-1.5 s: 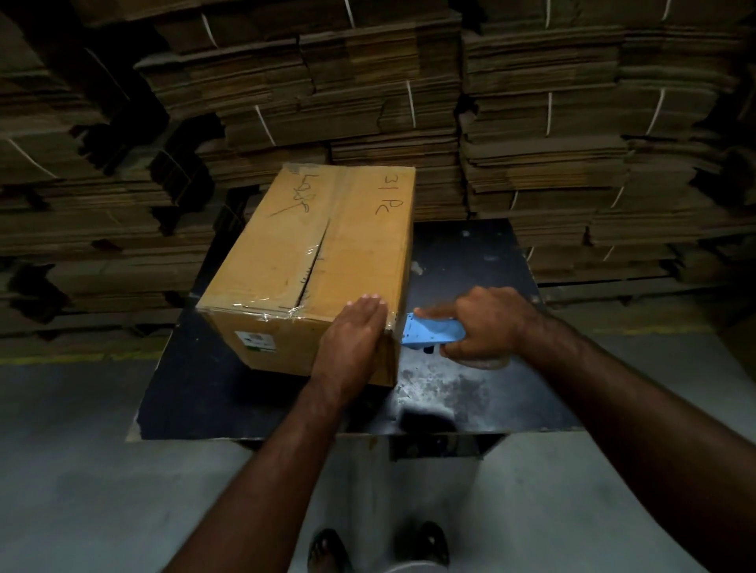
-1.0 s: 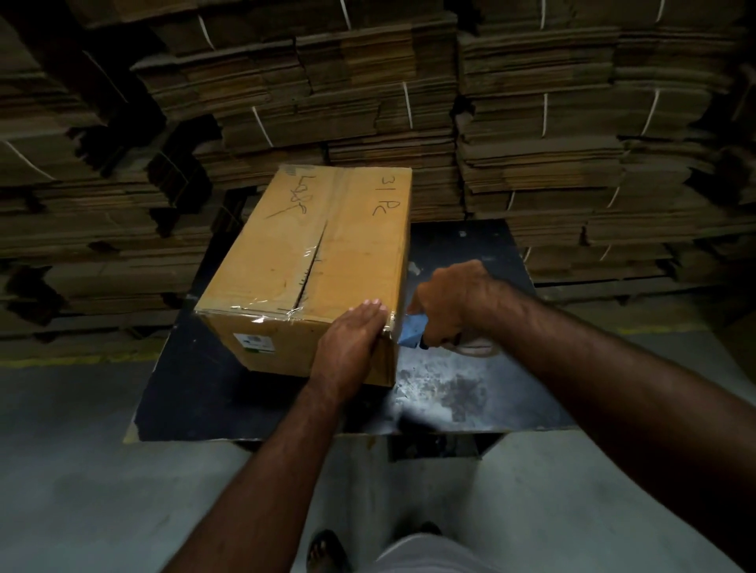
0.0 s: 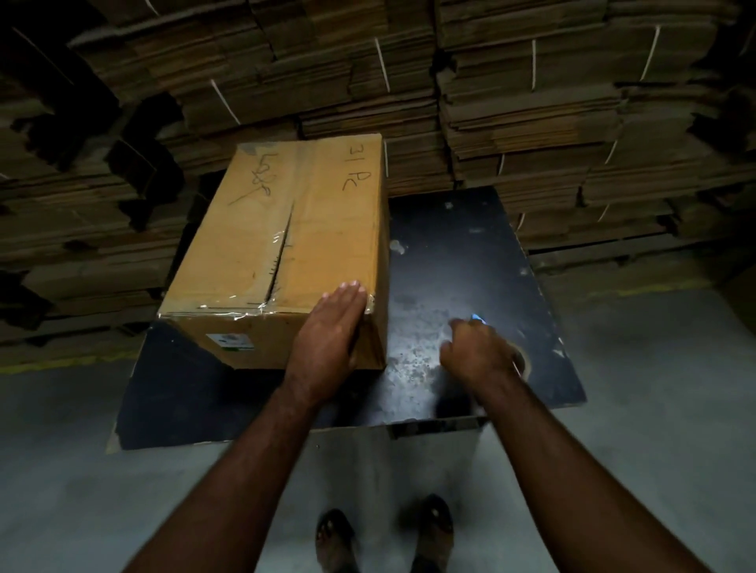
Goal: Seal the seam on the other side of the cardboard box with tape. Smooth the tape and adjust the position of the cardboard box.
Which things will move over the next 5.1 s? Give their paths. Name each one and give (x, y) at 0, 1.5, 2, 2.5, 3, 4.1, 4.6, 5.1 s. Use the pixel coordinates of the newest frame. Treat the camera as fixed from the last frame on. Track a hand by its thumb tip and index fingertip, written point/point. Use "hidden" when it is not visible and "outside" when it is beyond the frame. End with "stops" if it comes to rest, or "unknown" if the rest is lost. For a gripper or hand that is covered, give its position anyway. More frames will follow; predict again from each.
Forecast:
left hand: (347, 339)/(360, 290) (145, 308)/(165, 332) (157, 313)/(161, 322) (156, 308)/(148, 310) (112, 281)/(155, 271) (217, 313)/(218, 276) (236, 303)/(233, 277) (244, 306)/(255, 270)
right hand: (448, 342)/(451, 324) (161, 294)/(180, 270) (150, 302)/(179, 276) (172, 313)/(195, 277) (164, 330)/(171, 277) (234, 314)/(264, 276) (253, 299)/(294, 267) (273, 296)/(303, 257)

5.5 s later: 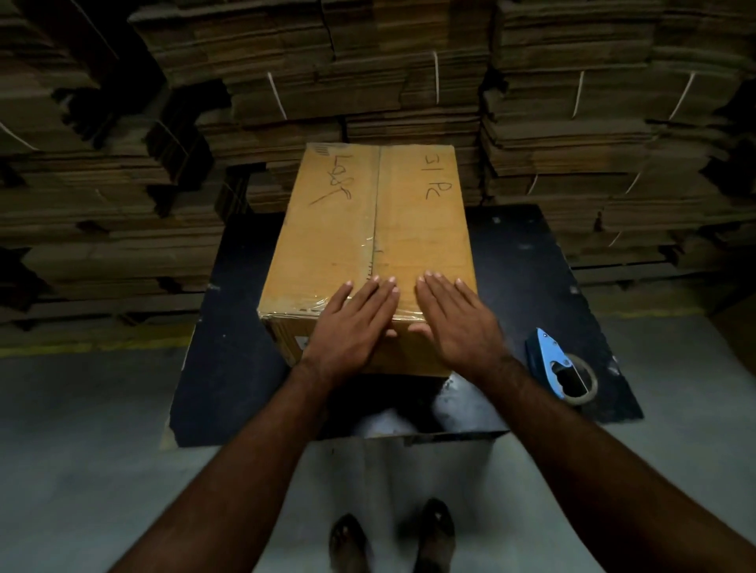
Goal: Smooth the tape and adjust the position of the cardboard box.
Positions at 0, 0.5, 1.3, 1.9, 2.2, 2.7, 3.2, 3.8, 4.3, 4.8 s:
brown cardboard box with handwriting: (373, 246) (373, 246) (373, 246) (373, 246) (373, 246) (373, 246) (375, 259) (368, 265) (357, 254) (364, 227)
left hand: (389, 326)/(388, 290) (428, 319)/(414, 287) (469, 308)/(453, 280) (458, 334)/(452, 291) (429, 323)/(390, 285) (396, 325)/(385, 298) (351, 284)/(331, 264) (328, 236)/(282, 222) (350, 207)/(319, 185) (410, 281)/(387, 235)
right hand: (414, 321)/(427, 284) (451, 313)/(455, 273) (472, 323)/(475, 271) (488, 321)/(478, 277) (476, 318)/(468, 275) (450, 304)/(458, 271) (423, 274)/(459, 244) (421, 269)/(462, 250) (410, 280)/(426, 258) (332, 164)/(334, 144)

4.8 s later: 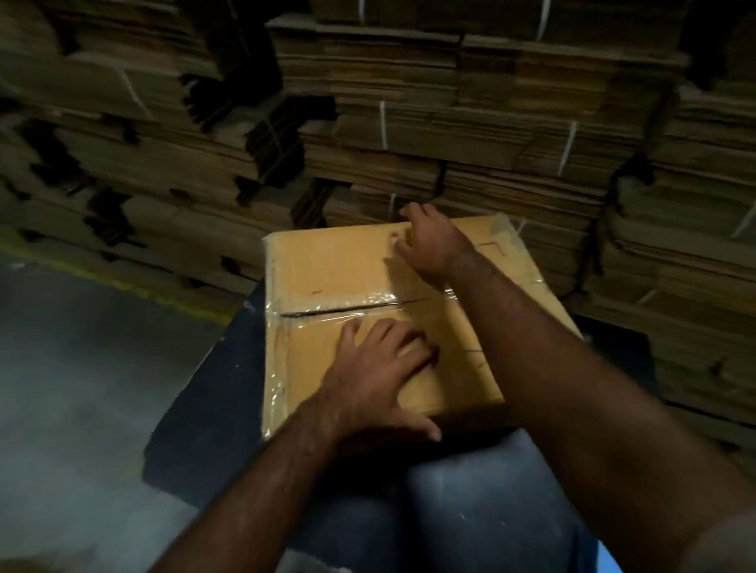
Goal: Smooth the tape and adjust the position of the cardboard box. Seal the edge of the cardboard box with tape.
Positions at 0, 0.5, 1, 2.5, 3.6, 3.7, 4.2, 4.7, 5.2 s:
brown cardboard box with handwriting: (408, 321) (351, 324) (389, 352) (415, 368) stops
blue tape dispenser: (607, 560) hidden hidden outside outside outside outside outside (424, 528)
left hand: (438, 435)/(430, 350) (279, 369)/(222, 340) (319, 287)/(312, 283) (479, 536)/(471, 466) outside outside outside (336, 514)/(327, 544) (286, 442)/(285, 454)
right hand: (393, 241)/(404, 216) (349, 231)/(370, 214) (464, 333)/(494, 323) outside/(621, 561) outside outside outside outside/(425, 550) outside/(419, 461)

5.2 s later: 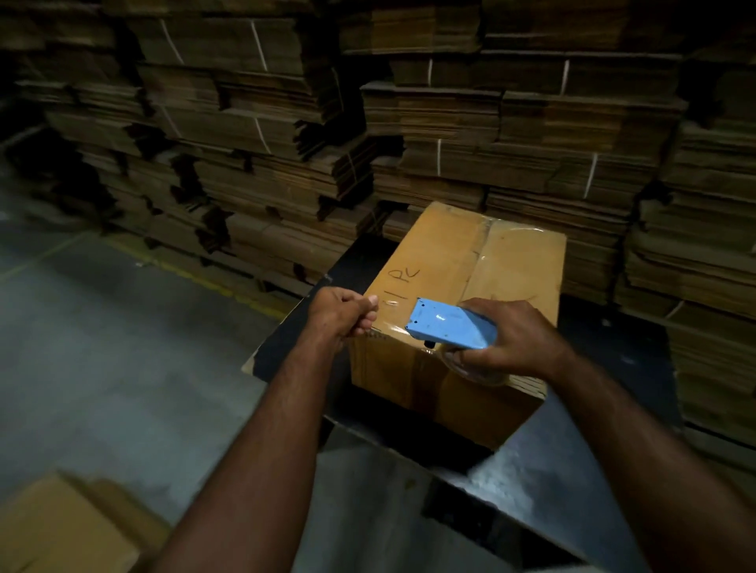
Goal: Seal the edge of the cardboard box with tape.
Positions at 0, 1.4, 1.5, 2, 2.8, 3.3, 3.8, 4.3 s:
blue tape dispenser: (456, 333) (398, 327) (391, 323) (389, 321) (408, 314) (414, 307) (420, 309) (441, 323)
left hand: (374, 298)/(373, 308) (329, 322)/(326, 304) (321, 319)/(329, 286) (355, 331)/(358, 289) (358, 330)/(349, 298) (358, 321)/(367, 281) (371, 318)/(378, 276) (368, 312)/(376, 277)
right hand: (451, 351)/(455, 303) (387, 337)/(387, 301) (381, 335)/(382, 299) (378, 332)/(378, 295) (397, 321)/(392, 291) (406, 311)/(397, 278) (405, 312)/(405, 283) (429, 326)/(427, 296)

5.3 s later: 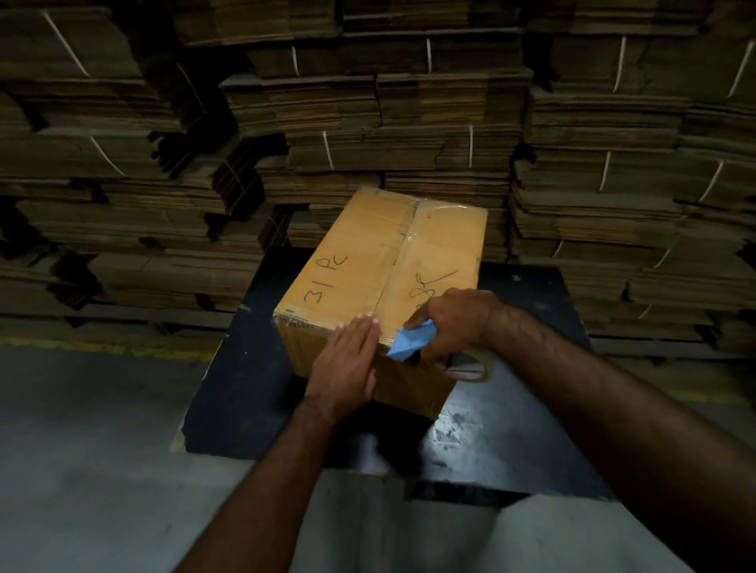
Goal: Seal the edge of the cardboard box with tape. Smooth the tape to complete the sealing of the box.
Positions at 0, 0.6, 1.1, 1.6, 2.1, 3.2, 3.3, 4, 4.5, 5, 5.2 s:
blue tape dispenser: (428, 346) (466, 359) (512, 378) (530, 376) (532, 387) (568, 431) (563, 431) (557, 428) stops
left hand: (370, 375)/(374, 319) (389, 387)/(392, 322) (401, 405)/(411, 335) (450, 395)/(469, 348) (429, 406)/(463, 357) (451, 390)/(480, 346) (455, 389)/(482, 347) (437, 392)/(461, 341) (420, 366)/(421, 329) (273, 328)/(300, 346) (283, 328)/(296, 343)
right hand: (419, 357)/(401, 322) (461, 366)/(439, 326) (516, 389)/(493, 342) (540, 394)/(513, 344) (537, 399)/(511, 354) (555, 439)/(556, 408) (547, 448)/(548, 415) (491, 360)/(492, 340) (530, 350)/(534, 332) (315, 320)/(318, 306) (300, 317)/(307, 302)

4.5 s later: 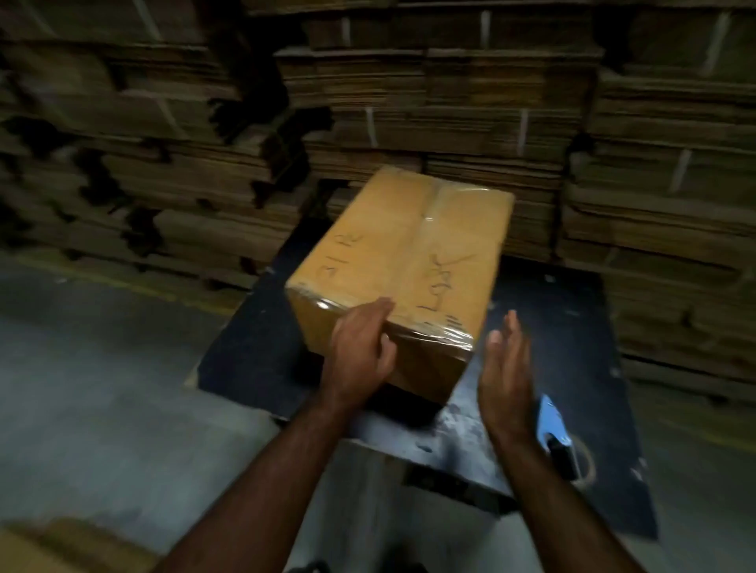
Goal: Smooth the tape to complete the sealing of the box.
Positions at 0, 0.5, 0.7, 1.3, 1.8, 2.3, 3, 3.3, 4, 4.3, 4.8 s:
left hand: (384, 338)/(389, 302) (251, 290)/(277, 309) (263, 291)/(273, 306) (261, 285)/(267, 294) (235, 254)/(274, 277) (260, 266)/(268, 251) (280, 286)/(277, 247) (303, 297)/(306, 268) (318, 311)/(321, 275) (356, 310)/(356, 281) (376, 318)/(377, 286)
right hand: (494, 331)/(508, 315) (285, 284)/(292, 271) (273, 280)/(285, 267) (263, 288)/(284, 266) (283, 321)/(287, 272) (282, 288)/(303, 263) (311, 287)/(334, 262) (323, 304)/(349, 278) (340, 317)/(372, 291) (374, 308)/(404, 288) (402, 323)/(429, 296)

